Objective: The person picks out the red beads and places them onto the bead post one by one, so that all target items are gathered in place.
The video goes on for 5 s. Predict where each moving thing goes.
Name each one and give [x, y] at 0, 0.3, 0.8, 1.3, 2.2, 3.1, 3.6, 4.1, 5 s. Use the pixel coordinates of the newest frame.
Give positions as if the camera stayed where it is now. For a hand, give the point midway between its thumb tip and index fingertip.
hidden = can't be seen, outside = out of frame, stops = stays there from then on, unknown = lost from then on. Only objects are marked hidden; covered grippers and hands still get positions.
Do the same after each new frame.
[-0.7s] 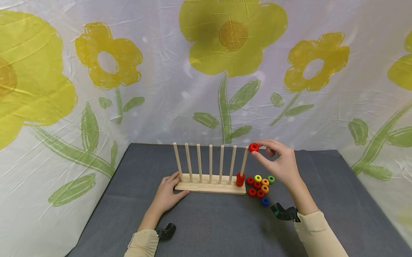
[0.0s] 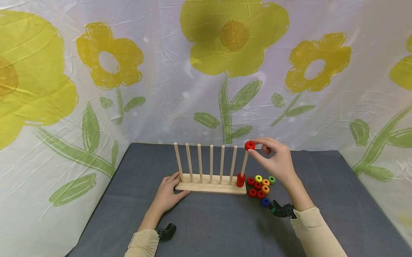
red wooden bead: [250, 145] [249, 146] [248, 148] [242, 173] stops
right hand: [244, 147] [242, 148] [242, 149] [242, 151] [254, 156] [264, 169] [265, 176] [266, 180] [261, 189]

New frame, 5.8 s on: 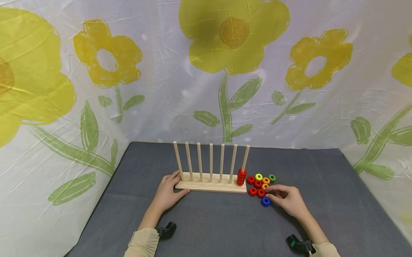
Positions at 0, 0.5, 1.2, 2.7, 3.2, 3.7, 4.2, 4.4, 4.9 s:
red wooden bead: [261, 193] [260, 193] [260, 194] [263, 190] [266, 187] stops

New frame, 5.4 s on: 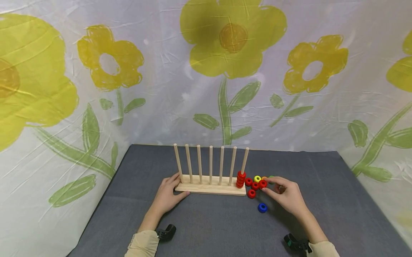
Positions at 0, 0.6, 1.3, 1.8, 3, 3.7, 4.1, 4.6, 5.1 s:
red wooden bead: [263, 183] [261, 182] [259, 178] [259, 176] [258, 171] [259, 168] [259, 166] [258, 164] [258, 161]
right hand: [257, 184] [255, 182] [254, 180] [253, 178] [253, 173] [254, 170] [253, 167] [252, 164] [252, 162]

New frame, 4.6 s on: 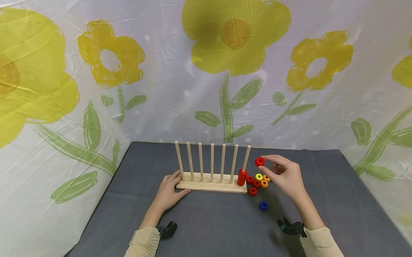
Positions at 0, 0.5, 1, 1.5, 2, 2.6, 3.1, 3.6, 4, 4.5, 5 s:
red wooden bead: [259, 162] [259, 159] [259, 155] [258, 152] [257, 149] [255, 146] [251, 144] [249, 147] [243, 169] stops
right hand: [254, 163] [254, 160] [253, 156] [252, 154] [252, 151] [249, 148] [246, 146] [244, 148] [243, 150] [246, 151] [252, 157]

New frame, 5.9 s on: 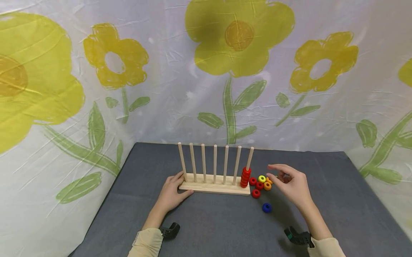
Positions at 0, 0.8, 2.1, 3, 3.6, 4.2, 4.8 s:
right hand: [261, 171] [260, 177] [255, 186] [252, 189] [251, 192] [250, 196] [249, 196]

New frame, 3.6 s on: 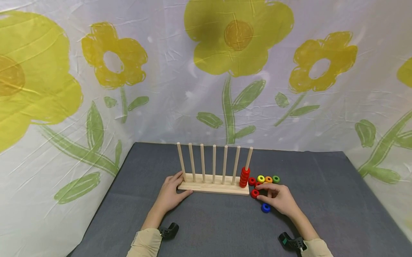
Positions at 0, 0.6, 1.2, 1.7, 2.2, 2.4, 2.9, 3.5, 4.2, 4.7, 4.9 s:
red wooden bead: [255, 193] [254, 196] [254, 196] [255, 195] [256, 189] [258, 187] [261, 182] [263, 179] [262, 172] [262, 168] [261, 167]
right hand: [251, 192] [249, 195] [248, 195] [249, 194] [251, 190] [252, 188] [256, 183] [258, 179] [257, 174] [257, 168] [256, 167]

